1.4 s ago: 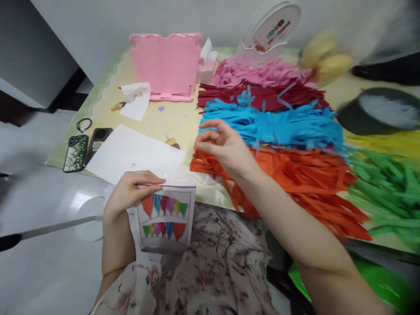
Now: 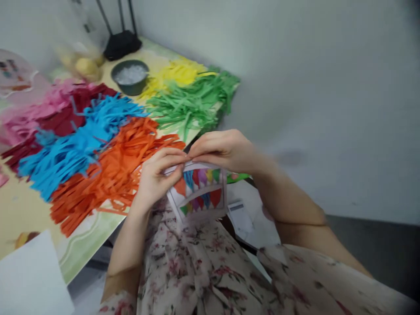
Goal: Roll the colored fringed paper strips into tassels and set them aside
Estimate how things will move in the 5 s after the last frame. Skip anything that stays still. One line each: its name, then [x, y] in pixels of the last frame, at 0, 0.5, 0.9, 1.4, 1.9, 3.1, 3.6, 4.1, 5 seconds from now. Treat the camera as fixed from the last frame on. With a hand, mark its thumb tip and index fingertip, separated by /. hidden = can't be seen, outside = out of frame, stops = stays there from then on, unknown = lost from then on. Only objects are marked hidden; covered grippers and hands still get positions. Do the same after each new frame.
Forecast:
orange fringed paper sheet: hidden hidden [114, 170] [114, 170] [114, 170] [116, 167] [86, 164] outside [56, 166]
left hand: [184, 164]/[190, 162] [229, 185]/[231, 181] [114, 188]/[117, 181] [111, 190]/[115, 188] [115, 174]/[112, 172] [115, 175]/[117, 174] [44, 182]/[42, 182] outside [30, 183]/[39, 173]
right hand: [194, 160]/[189, 164] [230, 180]/[227, 178] [133, 176]/[129, 176] [134, 168]/[139, 168] [126, 164]/[129, 163] [127, 163]/[126, 162] [128, 183]/[121, 179] [75, 197]/[64, 178] [87, 140]/[79, 140]

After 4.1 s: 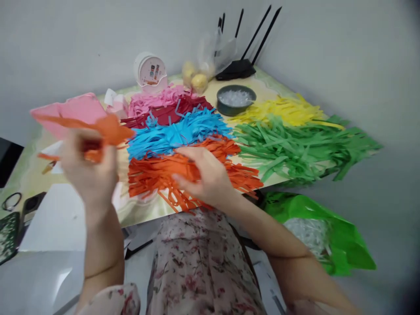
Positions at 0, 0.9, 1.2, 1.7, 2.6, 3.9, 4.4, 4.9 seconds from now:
orange fringed paper sheet: [105, 131] [178, 144] [173, 125] [176, 139] [184, 140] [184, 152] stops
left hand: [120, 149]/[118, 149] [152, 146]/[158, 141] [141, 133]/[147, 129] [156, 141]/[160, 141] [167, 143]/[162, 150] [170, 154]/[164, 154] [161, 159]/[163, 162] [168, 156]/[164, 155]
right hand: [174, 173]/[172, 155] [208, 136]/[203, 133] [215, 108]/[209, 102] [194, 132]/[192, 131] [201, 136]/[188, 115] [200, 148]/[204, 147] [206, 150]/[205, 152] [201, 152]/[201, 149]

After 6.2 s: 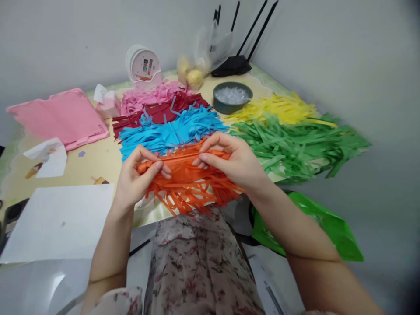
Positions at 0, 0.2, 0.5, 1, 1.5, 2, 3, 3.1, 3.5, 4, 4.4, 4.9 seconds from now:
orange fringed paper sheet: [179, 157] [180, 157] [181, 157] [184, 172] [177, 149] [172, 143] [175, 146] [169, 149] [162, 158] [166, 162] [168, 160] [167, 157]
small clear plastic tie: hidden hidden hidden hidden hidden hidden [179, 125] [164, 136] [163, 145] [168, 146] [170, 145] [173, 143]
left hand: [165, 161]/[157, 164] [164, 162]/[165, 157] [163, 167]/[168, 168] [179, 173]/[182, 177] [168, 160]/[174, 155] [149, 136]/[150, 135] [156, 140]/[156, 142] [158, 141]/[158, 144] [161, 147]/[163, 149] [167, 147]/[169, 149] [170, 148]/[169, 148] [174, 150]/[167, 146]
right hand: [197, 156]/[200, 155] [197, 156]/[192, 153] [200, 158]/[195, 159] [204, 176]/[191, 187] [179, 161]/[176, 163] [159, 134]/[153, 131] [178, 115]/[183, 116] [166, 132]/[170, 134] [164, 144]/[168, 144] [168, 146]/[172, 147] [168, 146]/[172, 146] [171, 140]/[176, 144]

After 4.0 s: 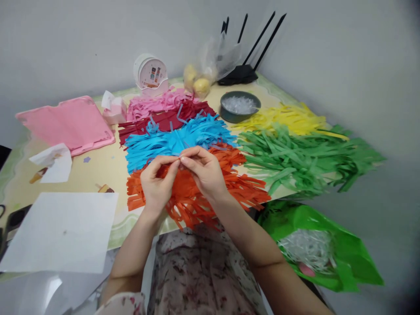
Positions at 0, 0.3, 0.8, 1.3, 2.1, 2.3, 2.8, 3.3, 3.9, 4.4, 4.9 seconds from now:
orange fringed paper sheet: [182, 181] [184, 179] [185, 177] [185, 178] [57, 180] [69, 171] [82, 164] stops
orange fringed paper sheet: hidden hidden hidden hidden hidden hidden [184, 178] [184, 178] [198, 172] [170, 167] [96, 163]
left hand: [178, 161]/[180, 162] [181, 161]/[179, 160] [185, 164]/[178, 158] [185, 165]/[183, 158] [52, 156]/[46, 162] [82, 145]/[78, 144] [159, 173]/[160, 171] [194, 193]/[189, 184] [188, 178]/[187, 171] [152, 170]/[149, 167] [119, 162]/[109, 165]
right hand: [180, 160]/[183, 160] [181, 160]/[184, 158] [185, 155]/[187, 157] [184, 154]/[186, 157] [196, 170]/[193, 168] [198, 182]/[195, 184] [207, 190]/[204, 188] [206, 181]/[207, 181] [204, 175]/[205, 176] [194, 187]/[189, 180] [199, 179]/[192, 166]

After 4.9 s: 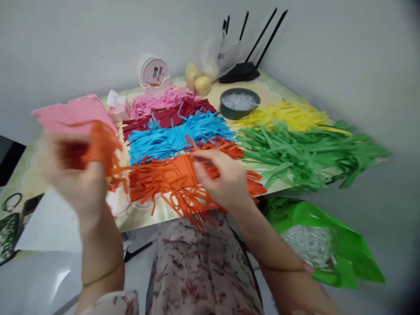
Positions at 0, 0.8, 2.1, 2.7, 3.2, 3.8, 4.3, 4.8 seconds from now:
orange fringed paper sheet: [100, 149] [175, 146] [174, 146] [177, 149] [179, 149] [179, 153] [181, 154] [178, 155]
left hand: [119, 148]/[111, 150] [151, 150]/[156, 140] [164, 145]/[154, 150] [164, 152]/[159, 150] [164, 152]/[159, 148] [159, 160]/[161, 166] [168, 160]/[162, 162] [160, 159]/[163, 158]
right hand: [191, 167]/[186, 156] [209, 138]/[185, 131] [185, 142]/[197, 142] [188, 148]/[195, 143] [197, 145]/[195, 144] [203, 150]/[197, 156] [195, 151]/[197, 150] [196, 153]/[191, 153]

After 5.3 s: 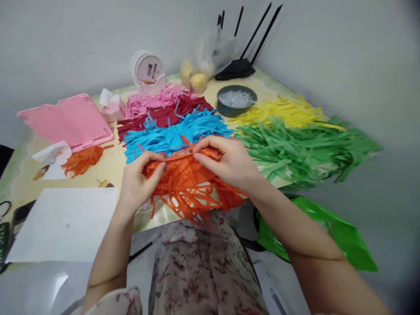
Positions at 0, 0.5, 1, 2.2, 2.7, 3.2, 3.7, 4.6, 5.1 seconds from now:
orange fringed paper sheet: [179, 157] [179, 156] [178, 167] [175, 163] [156, 160] [170, 161] [175, 164] [176, 171] [176, 171]
left hand: [165, 165]/[163, 162] [166, 165]/[166, 162] [163, 177]/[170, 177] [167, 157]/[170, 151] [127, 137]/[130, 144] [159, 144]/[157, 147] [165, 149]/[166, 151] [171, 157]/[173, 157] [171, 155]/[173, 155]
right hand: [195, 156]/[192, 156] [192, 157]/[189, 156] [203, 167]/[191, 176] [168, 158]/[164, 158] [227, 100]/[228, 102] unknown

